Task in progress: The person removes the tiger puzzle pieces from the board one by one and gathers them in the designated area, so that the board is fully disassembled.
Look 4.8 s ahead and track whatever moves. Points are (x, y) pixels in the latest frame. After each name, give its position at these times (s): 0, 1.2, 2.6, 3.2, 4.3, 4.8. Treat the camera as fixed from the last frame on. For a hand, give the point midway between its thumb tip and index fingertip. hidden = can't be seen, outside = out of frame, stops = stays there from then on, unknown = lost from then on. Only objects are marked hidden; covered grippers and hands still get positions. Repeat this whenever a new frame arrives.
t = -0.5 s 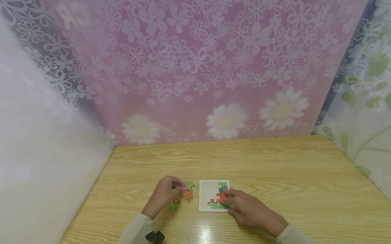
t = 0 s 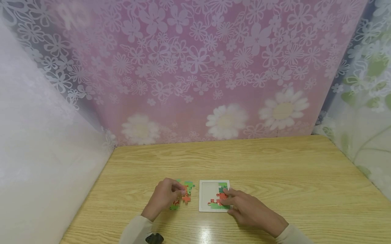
white square puzzle board: (214, 196) (214, 196) (214, 196) (214, 196) (216, 196) (222, 192)
puzzle piece with tiger legs and grass: (214, 205) (214, 205) (216, 205) (216, 204) (212, 201) (193, 200)
left hand: (190, 192) (191, 194) (217, 204) (217, 203) (214, 196) (195, 196)
right hand: (229, 209) (229, 208) (229, 207) (229, 207) (230, 207) (236, 203)

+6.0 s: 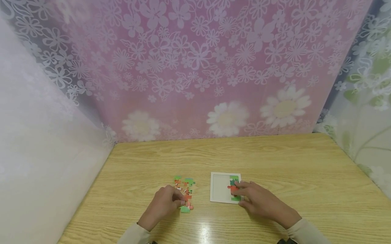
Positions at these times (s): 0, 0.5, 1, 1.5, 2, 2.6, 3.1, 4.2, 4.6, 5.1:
green and teal puzzle piece: (234, 180) (234, 180) (234, 180) (234, 180) (235, 181) (236, 181) (235, 181) (236, 180) (230, 178) (220, 177)
left hand: (189, 203) (190, 204) (205, 190) (229, 182) (235, 183) (235, 182) (235, 182) (236, 181) (231, 179) (219, 178)

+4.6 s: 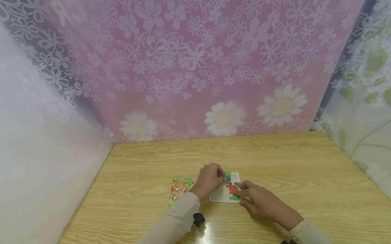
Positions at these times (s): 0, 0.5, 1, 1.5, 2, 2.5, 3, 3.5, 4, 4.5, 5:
green and teal puzzle piece: (227, 177) (218, 176) (203, 178) (201, 181) stops
orange and dark green puzzle piece: (232, 188) (232, 188) (232, 188) (232, 188) (232, 188) (232, 188) (232, 188) (233, 188) (233, 187) (233, 187) (220, 179)
left hand: (229, 178) (218, 177) (203, 180) (202, 183) (201, 184) (210, 183) (229, 185) (232, 187) (232, 187) (233, 186) (221, 179)

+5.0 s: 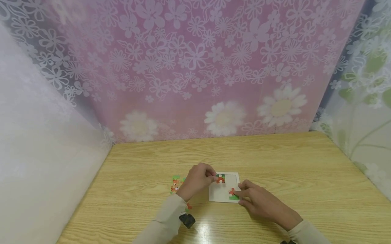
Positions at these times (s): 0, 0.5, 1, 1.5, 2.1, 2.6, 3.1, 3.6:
orange and dark green puzzle piece: (220, 179) (204, 185) (198, 194) (199, 196) (199, 197) hidden hidden hidden
left hand: (221, 179) (205, 185) (200, 193) (200, 195) (208, 190) (229, 192) (234, 195) (234, 194)

